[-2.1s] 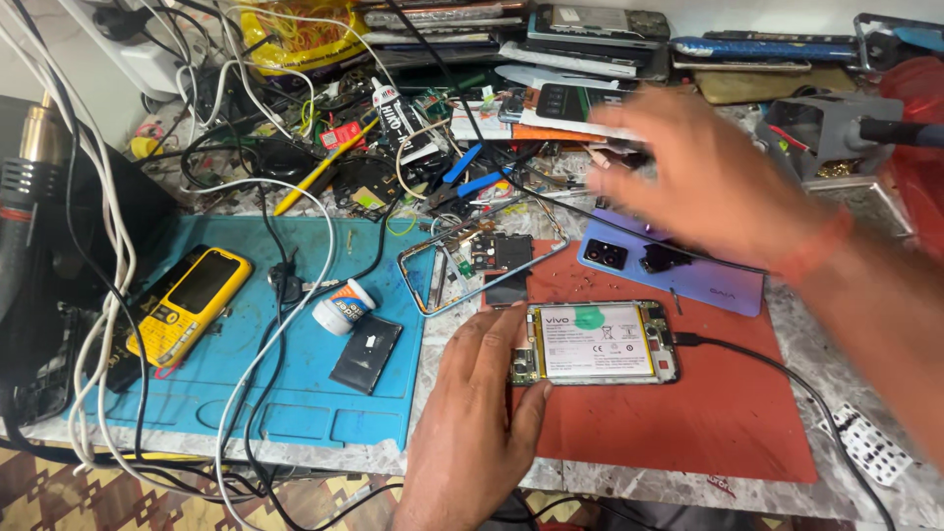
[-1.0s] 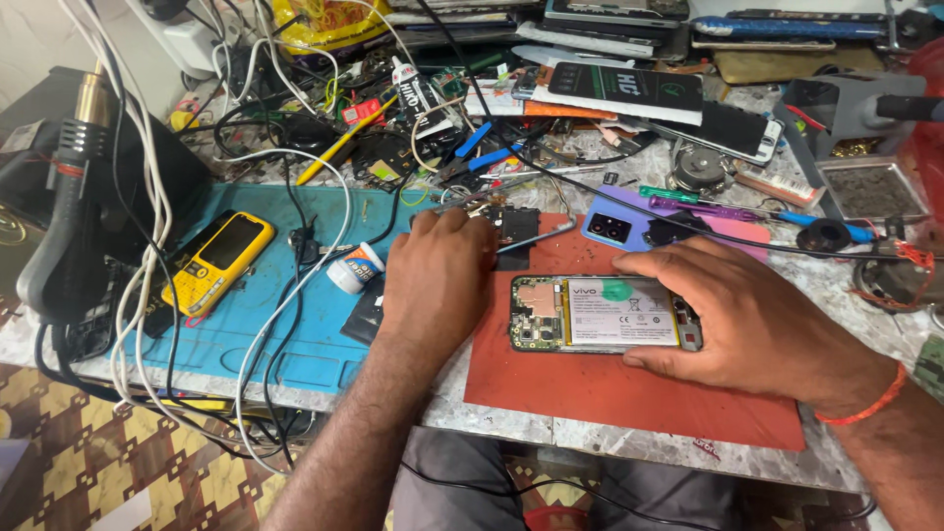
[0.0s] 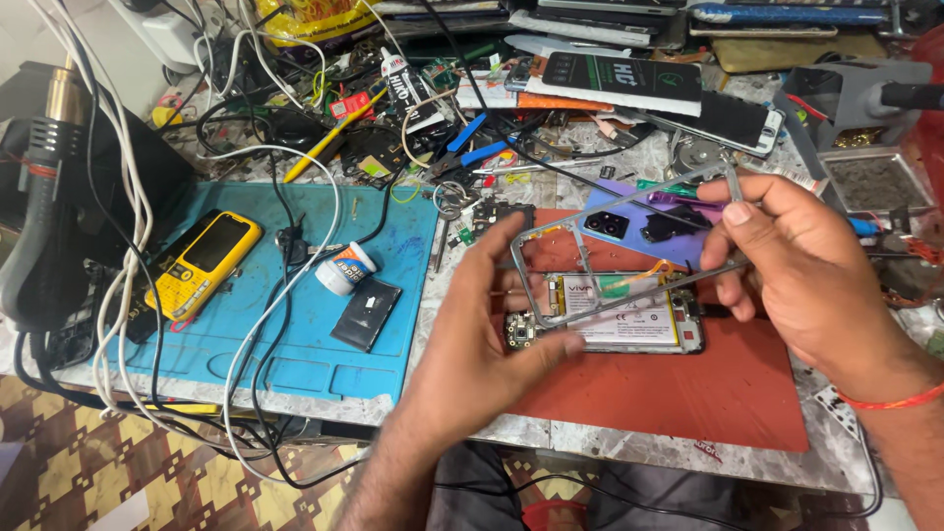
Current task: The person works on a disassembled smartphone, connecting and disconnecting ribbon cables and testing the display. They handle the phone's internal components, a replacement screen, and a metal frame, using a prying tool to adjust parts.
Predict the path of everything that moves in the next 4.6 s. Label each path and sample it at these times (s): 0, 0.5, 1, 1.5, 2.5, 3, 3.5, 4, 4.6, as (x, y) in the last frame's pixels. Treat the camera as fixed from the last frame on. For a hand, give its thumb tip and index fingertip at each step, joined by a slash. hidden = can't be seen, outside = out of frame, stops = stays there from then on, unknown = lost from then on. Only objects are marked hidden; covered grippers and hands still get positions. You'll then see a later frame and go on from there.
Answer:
light blue metal phone frame: (627, 248) (615, 258) (618, 260) (629, 268) (619, 291) (630, 294) (635, 324) (624, 317) (576, 324)
left hand: (572, 336)/(522, 217) (552, 343)/(492, 231) (561, 351)/(498, 239) (528, 329)/(505, 285) (550, 351)/(512, 329) (549, 345)/(523, 321) (534, 317)/(512, 280) (551, 343)/(508, 262) (592, 444)/(534, 263)
right hand: (734, 211)/(703, 205) (718, 222)/(689, 216) (715, 220)/(696, 183) (704, 264)/(679, 262) (679, 244)/(683, 288) (691, 251)/(683, 282) (689, 282)/(683, 309) (689, 279)/(673, 301) (650, 309)/(631, 299)

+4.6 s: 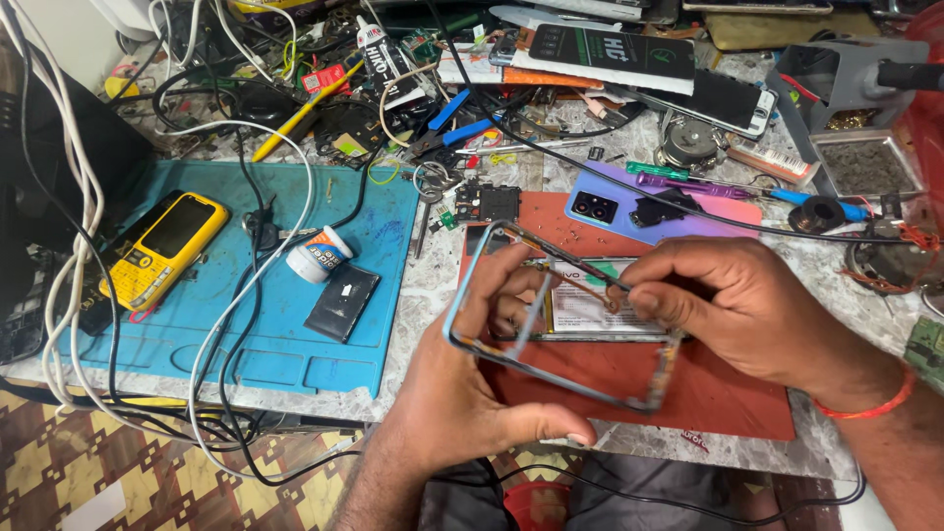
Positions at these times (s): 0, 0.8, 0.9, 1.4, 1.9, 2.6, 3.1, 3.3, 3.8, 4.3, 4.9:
light blue metal phone frame: (563, 316) (546, 328) (568, 327) (516, 331) (510, 340) (528, 326) (525, 329) (527, 328) (526, 331) (524, 327) (534, 324)
opened Vivo smartphone with exposed battery: (587, 301) (587, 301) (587, 301) (594, 299) (590, 280) (581, 265) stops
blue-handled prying tool: (814, 204) (814, 204) (814, 204) (814, 204) (814, 204) (814, 204) (804, 196) (823, 179) (876, 132) (730, 267) (676, 293)
left hand: (580, 445)/(520, 250) (579, 466)/(511, 239) (581, 467)/(517, 240) (584, 435)/(517, 236) (573, 422)/(516, 249) (579, 424)/(529, 250) (585, 428)/(534, 255) stops
right hand: (641, 300)/(621, 288) (615, 325)/(610, 321) (615, 324)/(609, 323) (642, 322)/(617, 270) (631, 331)/(619, 244) (810, 171)/(796, 159) (787, 205)/(795, 188) (794, 189)/(818, 176) (884, 131)/(864, 122) (682, 307)/(650, 298) (638, 318)/(627, 307)

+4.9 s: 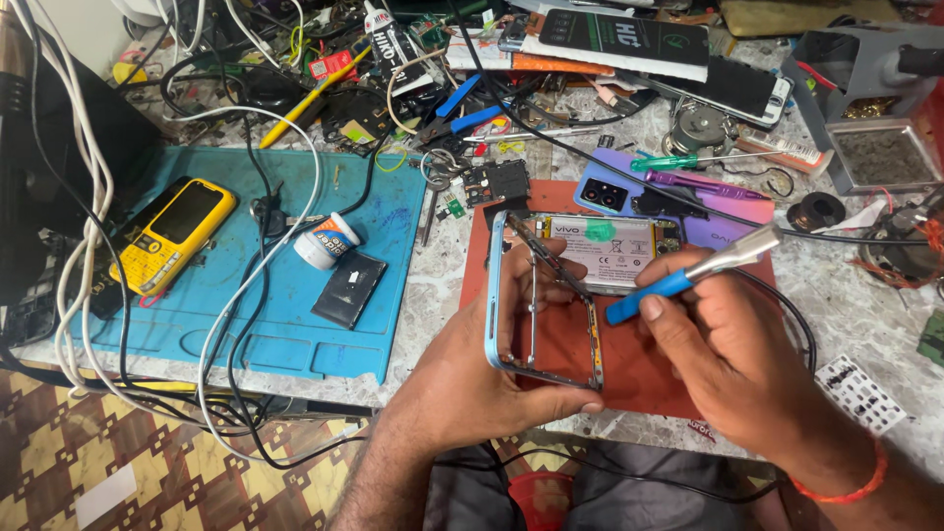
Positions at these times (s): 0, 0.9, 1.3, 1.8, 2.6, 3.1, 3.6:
blue-handled prying tool: (690, 276) (644, 292) (640, 288) (641, 289) (641, 326) (639, 319) (643, 329)
left hand: (596, 411)/(545, 240) (593, 409)/(541, 240) (593, 408)/(537, 234) (594, 406)/(528, 224) (589, 405)/(535, 236) (592, 407)/(550, 255) (593, 407)/(548, 253)
right hand: (647, 306)/(636, 294) (619, 325)/(619, 305) (618, 315)/(619, 300) (625, 320)/(623, 307) (624, 355)/(618, 353) (620, 352)/(619, 344) (617, 356)/(623, 344)

